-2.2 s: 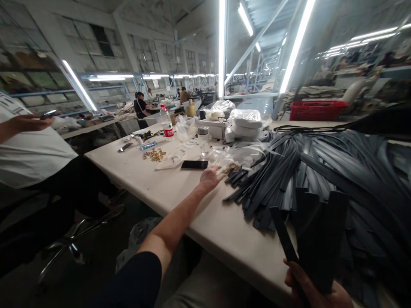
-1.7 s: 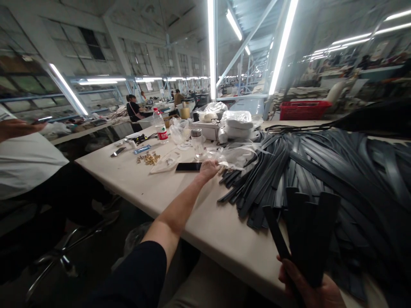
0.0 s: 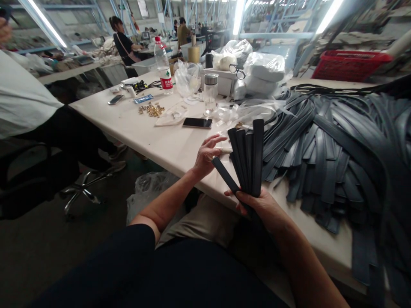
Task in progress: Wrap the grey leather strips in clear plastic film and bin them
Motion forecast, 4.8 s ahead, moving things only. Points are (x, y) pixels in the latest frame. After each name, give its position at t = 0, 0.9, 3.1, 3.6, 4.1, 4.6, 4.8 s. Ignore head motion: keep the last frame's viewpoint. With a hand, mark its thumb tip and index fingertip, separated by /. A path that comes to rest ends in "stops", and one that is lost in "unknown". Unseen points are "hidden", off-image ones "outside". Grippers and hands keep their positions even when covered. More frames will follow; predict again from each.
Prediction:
bunch of grey leather strips: (249, 169) (251, 170) hidden (307, 173) (304, 176) (303, 171) (304, 171)
clear plastic film sleeve: (225, 137) (203, 159) hidden (260, 195) (253, 190) (245, 182) (252, 192)
single grey leather strip: (228, 178) (230, 174) hidden (286, 171) (276, 173) stops
left hand: (224, 151)/(225, 158) (221, 169)/(222, 182) (222, 139)/(219, 131) (222, 149)/(225, 144) (214, 134)/(213, 135) (254, 209)/(248, 205) (253, 220)/(248, 218)

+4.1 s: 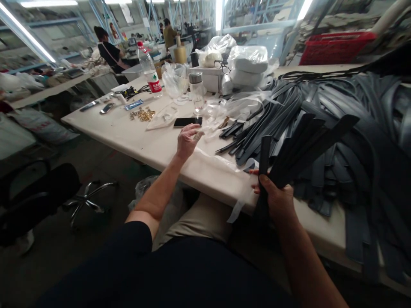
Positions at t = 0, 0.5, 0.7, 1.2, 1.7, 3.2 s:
bunch of grey leather strips: (290, 163) (289, 158) (289, 157) (288, 158) (295, 190) (263, 195)
clear plastic film sleeve: (239, 181) (233, 174) (239, 182) (242, 187) (207, 161) (215, 182)
single grey leather strip: (264, 163) (264, 163) (263, 163) (261, 164) (257, 194) (228, 181)
left hand: (203, 131)/(202, 132) (247, 201)/(241, 198) (246, 211)/(242, 210) (245, 227)/(244, 229) (221, 163)/(225, 169) (243, 204)/(243, 207)
right hand: (258, 174)/(256, 173) (257, 175)/(254, 173) (257, 175)/(254, 174) (255, 176)/(253, 175) (264, 206)/(261, 215) (247, 219)/(249, 233)

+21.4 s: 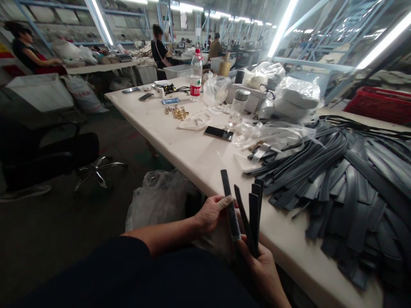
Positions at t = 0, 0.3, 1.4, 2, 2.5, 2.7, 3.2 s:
bunch of grey leather strips: (254, 224) (251, 214) (266, 219) (266, 220) (292, 181) (262, 222) (293, 208)
clear plastic film sleeve: (235, 233) (236, 228) (247, 232) (248, 228) (286, 288) (292, 304) outside
single grey leather strip: (231, 210) (234, 201) (246, 210) (247, 215) (283, 259) (292, 288) (310, 299)
left hand: (233, 195)/(235, 202) (242, 218)/(242, 223) (251, 215)/(249, 219) (253, 212)/(252, 217) (293, 255)/(283, 255) (301, 273)/(290, 272) outside
right hand: (238, 242)/(235, 245) (237, 231)/(235, 234) (246, 236)/(244, 244) (247, 239)/(246, 249) (290, 236)/(287, 239) (301, 246)/(294, 243) (320, 242)/(316, 251)

